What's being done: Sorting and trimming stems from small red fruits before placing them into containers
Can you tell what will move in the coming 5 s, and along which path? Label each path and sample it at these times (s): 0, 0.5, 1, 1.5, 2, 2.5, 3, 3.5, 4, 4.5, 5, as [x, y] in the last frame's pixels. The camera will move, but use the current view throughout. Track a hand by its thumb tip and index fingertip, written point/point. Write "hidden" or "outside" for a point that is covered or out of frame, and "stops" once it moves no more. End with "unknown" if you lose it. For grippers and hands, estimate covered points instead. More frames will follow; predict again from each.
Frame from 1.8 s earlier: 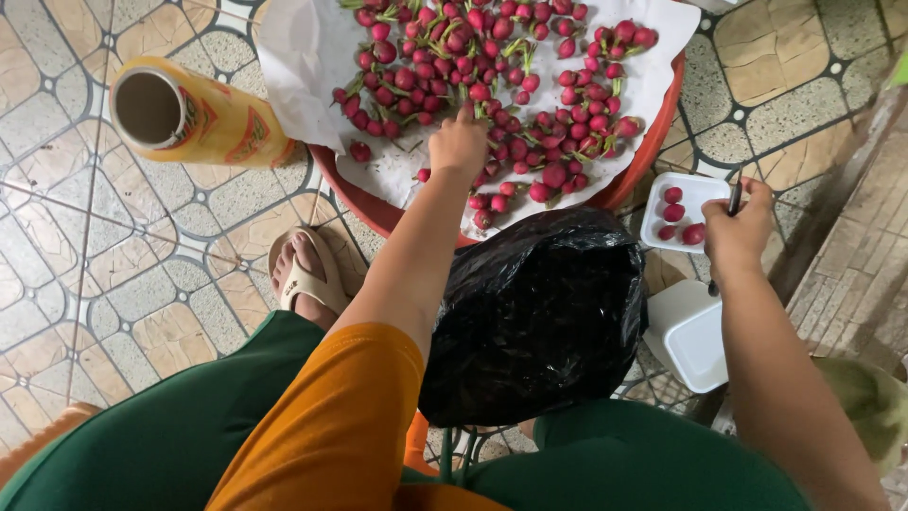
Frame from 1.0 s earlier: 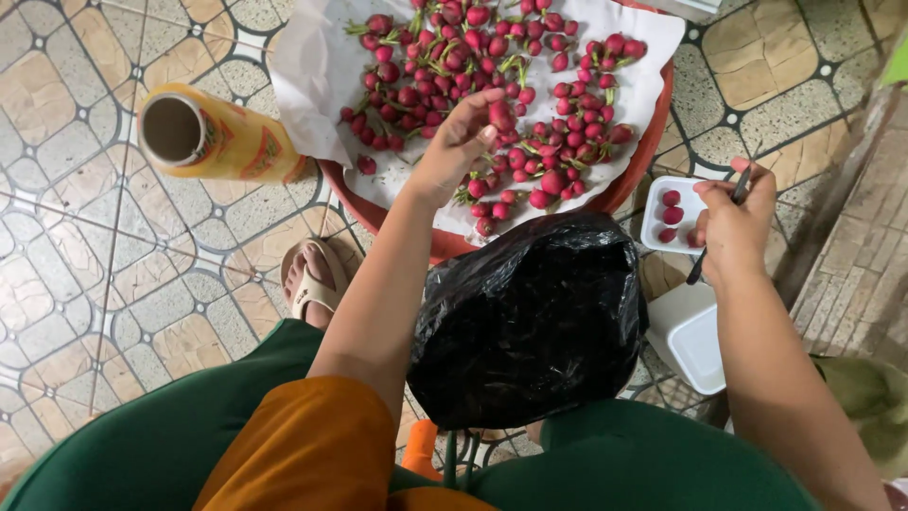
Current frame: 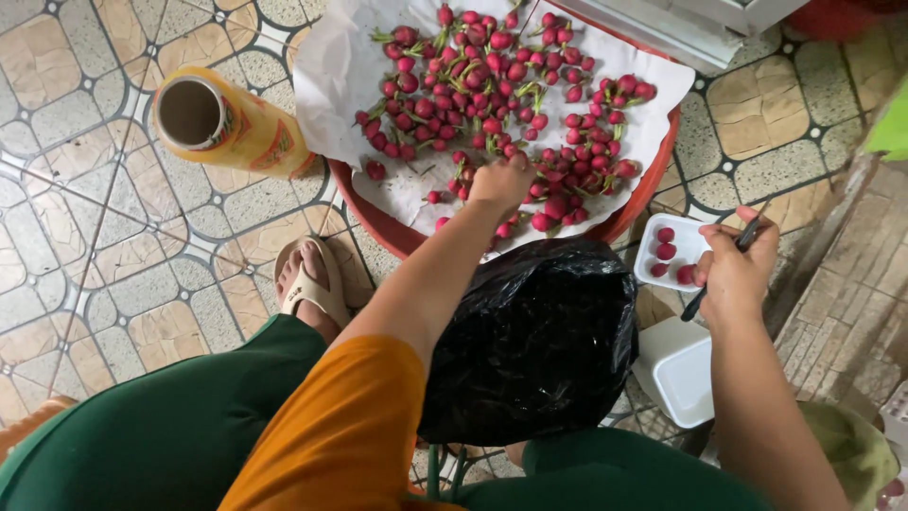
small black-handled knife: [742, 241] [739, 242] [697, 281] [681, 376] outside outside outside outside [648, 496] [662, 479] [618, 462]
large red radish: hidden hidden [535, 230] [590, 384] [607, 432] [592, 451] [590, 494] [594, 486] [587, 472] [564, 442] [514, 378]
left hand: [523, 178]/[525, 173] [527, 175]/[524, 180] [534, 250]/[533, 209] [608, 423]/[595, 351] [599, 461]/[625, 400] [588, 478]/[616, 419] outside/[616, 455] [596, 510]/[613, 448] [609, 507]/[619, 443] [562, 476]/[586, 405] [504, 399]/[531, 345]
right hand: [709, 232]/[737, 216] [713, 232]/[740, 209] [689, 295]/[682, 263] [709, 502]/[695, 428] outside/[646, 462] outside/[631, 486] outside/[635, 485] outside/[636, 482] outside/[633, 436] outside/[660, 424] [586, 497]/[620, 397]

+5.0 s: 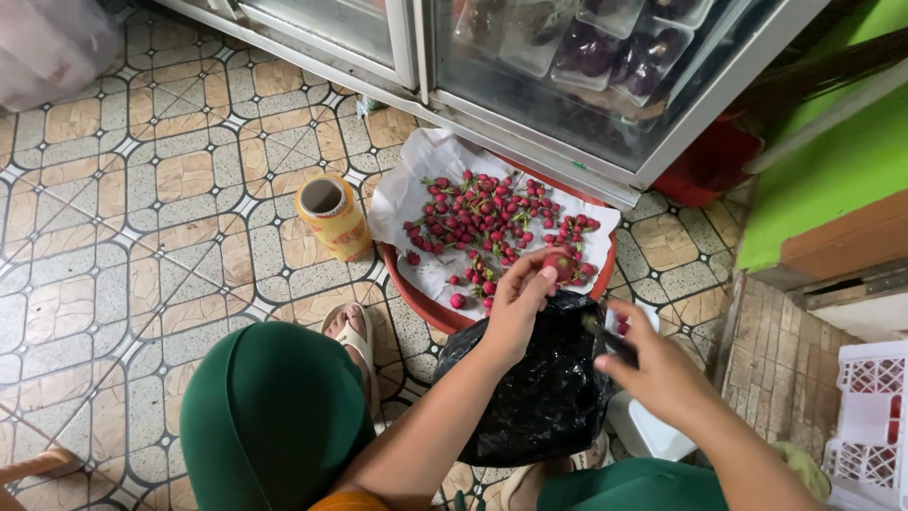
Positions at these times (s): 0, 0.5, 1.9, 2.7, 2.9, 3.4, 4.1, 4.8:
small black-handled knife: [613, 341] [660, 320] [651, 310] [652, 316] [657, 314] [677, 296] stops
large red radish: [556, 267] [611, 310] hidden hidden hidden hidden hidden hidden
left hand: [553, 271]/[563, 254] [601, 311]/[603, 275] [449, 278]/[440, 273] [468, 280]/[464, 277] [469, 284]/[465, 280] [444, 230]/[441, 227] [430, 226]/[417, 224] [417, 263]/[421, 251]
right hand: [598, 363]/[608, 306] [616, 333]/[662, 266] [638, 321]/[656, 301] [649, 326]/[661, 308] [653, 324]/[664, 308] [671, 306]/[690, 286] stops

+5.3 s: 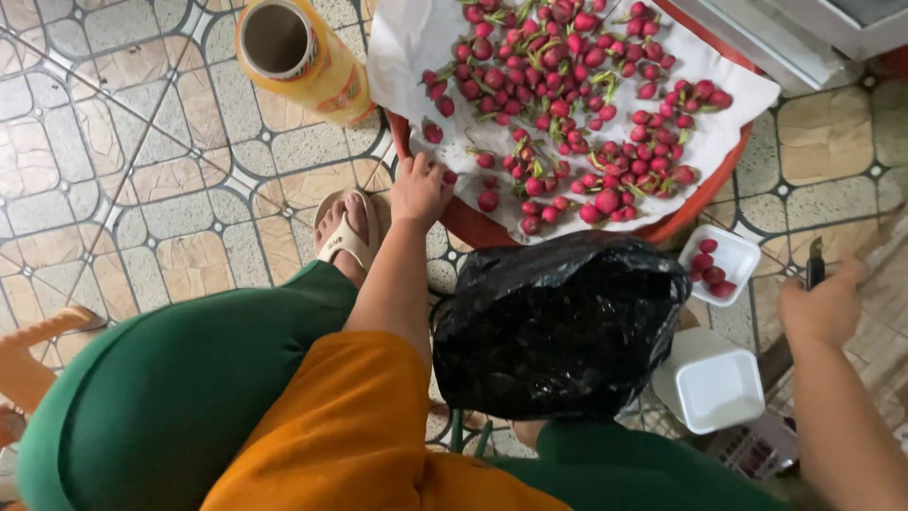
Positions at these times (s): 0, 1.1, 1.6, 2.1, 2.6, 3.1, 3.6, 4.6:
small black-handled knife: [814, 268] [695, 481] [694, 450] [685, 450] [659, 463] [703, 450] [823, 378] [749, 260]
small red radish: [448, 177] [631, 398] [637, 404] [641, 424] [579, 350] [647, 429] [774, 387] [722, 255]
left hand: [452, 182]/[442, 170] [629, 425]/[634, 379] [647, 434]/[652, 382] [644, 446]/[650, 398] [578, 368]/[584, 336] [643, 439]/[659, 400] [566, 236]/[572, 224] [459, 153]/[461, 143]
right hand: [797, 279]/[842, 263] [681, 492]/[693, 431] [683, 456]/[681, 402] [671, 461]/[672, 404] [650, 494]/[666, 402] [651, 461]/[714, 383] [768, 400]/[836, 320] [729, 274]/[757, 247]

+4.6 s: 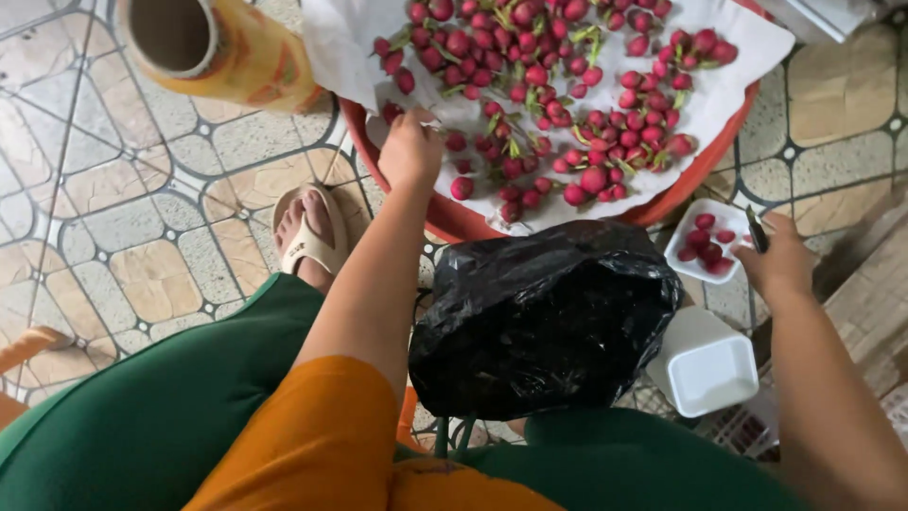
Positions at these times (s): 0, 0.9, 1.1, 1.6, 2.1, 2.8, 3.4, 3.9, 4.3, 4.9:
small black-handled knife: [756, 231] [784, 231] [786, 231] [819, 235] outside outside outside outside outside outside
red radish: hidden hidden hidden [624, 137] [665, 351] [670, 479] outside outside outside outside
left hand: [428, 133]/[430, 120] [560, 148]/[560, 150] [552, 141]/[552, 141] [613, 164]/[628, 99] [679, 378]/[693, 324] outside/[690, 443] outside/[709, 507] outside outside outside
right hand: [734, 248]/[766, 216] [768, 242]/[806, 209] [771, 242]/[809, 210] [788, 242]/[846, 208] outside outside outside outside outside outside

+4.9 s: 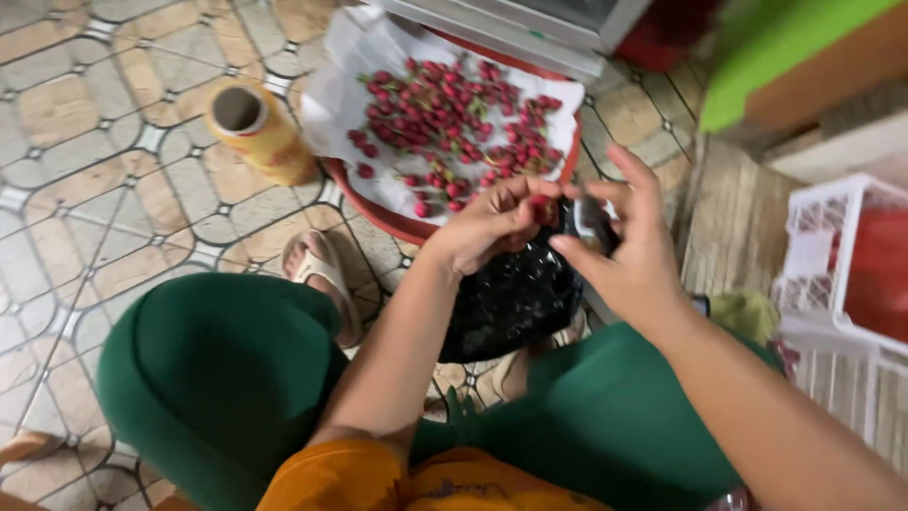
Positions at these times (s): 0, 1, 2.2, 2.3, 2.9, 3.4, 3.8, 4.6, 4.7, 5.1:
small black-handled knife: [596, 227] [633, 173] [649, 179] [651, 181] [650, 151] [629, 246] [591, 207] [558, 258] [550, 275] [539, 318]
red radish: [541, 209] [625, 186] hidden hidden hidden hidden hidden hidden hidden hidden
red radish: hidden hidden hidden hidden [554, 100] [555, 146] [549, 135] [521, 192] [508, 215] [488, 261]
left hand: [531, 207]/[558, 191] [402, 144]/[396, 143] [474, 141]/[472, 141] [475, 137]/[474, 137] [548, 110]/[567, 61] [574, 156]/[564, 151] [558, 142]/[549, 129] [532, 203]/[527, 184] [522, 225]/[519, 209] [499, 273]/[495, 262]
right hand: [556, 244]/[621, 150] [623, 182]/[642, 167] [645, 186]/[662, 165] [647, 189]/[664, 168] [628, 138]/[639, 110] [620, 194]/[596, 187] [587, 178]/[579, 164] [546, 214]/[538, 198] [534, 234]/[525, 220] [511, 268]/[503, 266]

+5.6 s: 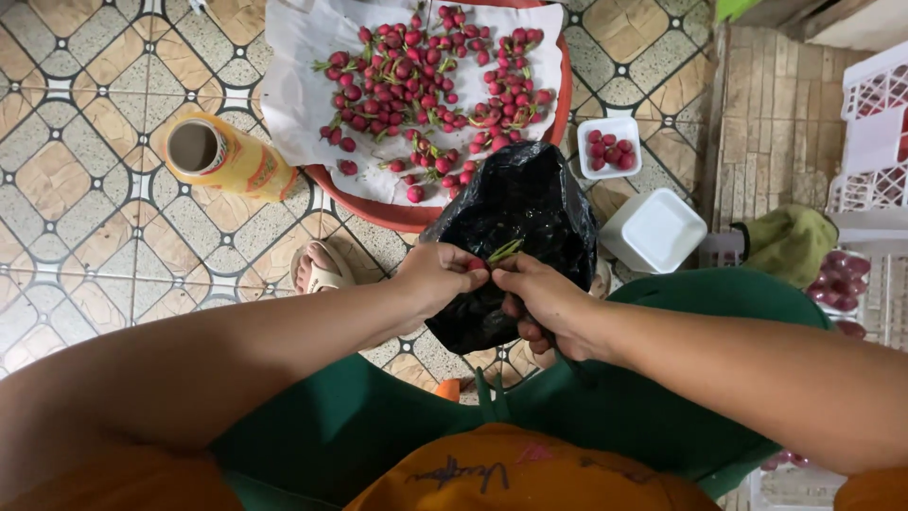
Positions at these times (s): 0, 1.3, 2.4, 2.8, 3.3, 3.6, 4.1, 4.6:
small black-handled knife: [539, 324] [632, 104] [653, 117] [632, 110] [642, 78] [626, 74] [646, 85] [642, 114]
small red radish: hidden hidden hidden hidden [522, 47] [568, 71] [624, 95] [620, 121]
left hand: [488, 276]/[482, 266] [449, 177]/[466, 189] [448, 101]/[452, 91] [442, 105]/[444, 108] [521, 58]/[522, 31] [573, 84]/[571, 61] [542, 68]/[532, 45] [496, 106]/[490, 88]
right hand: [496, 272]/[492, 271] [622, 130]/[632, 96] [645, 126]/[653, 106] [625, 119]/[631, 97] [622, 88]/[637, 54] [598, 86]/[620, 36] [619, 99]/[645, 61] [624, 129]/[638, 93]

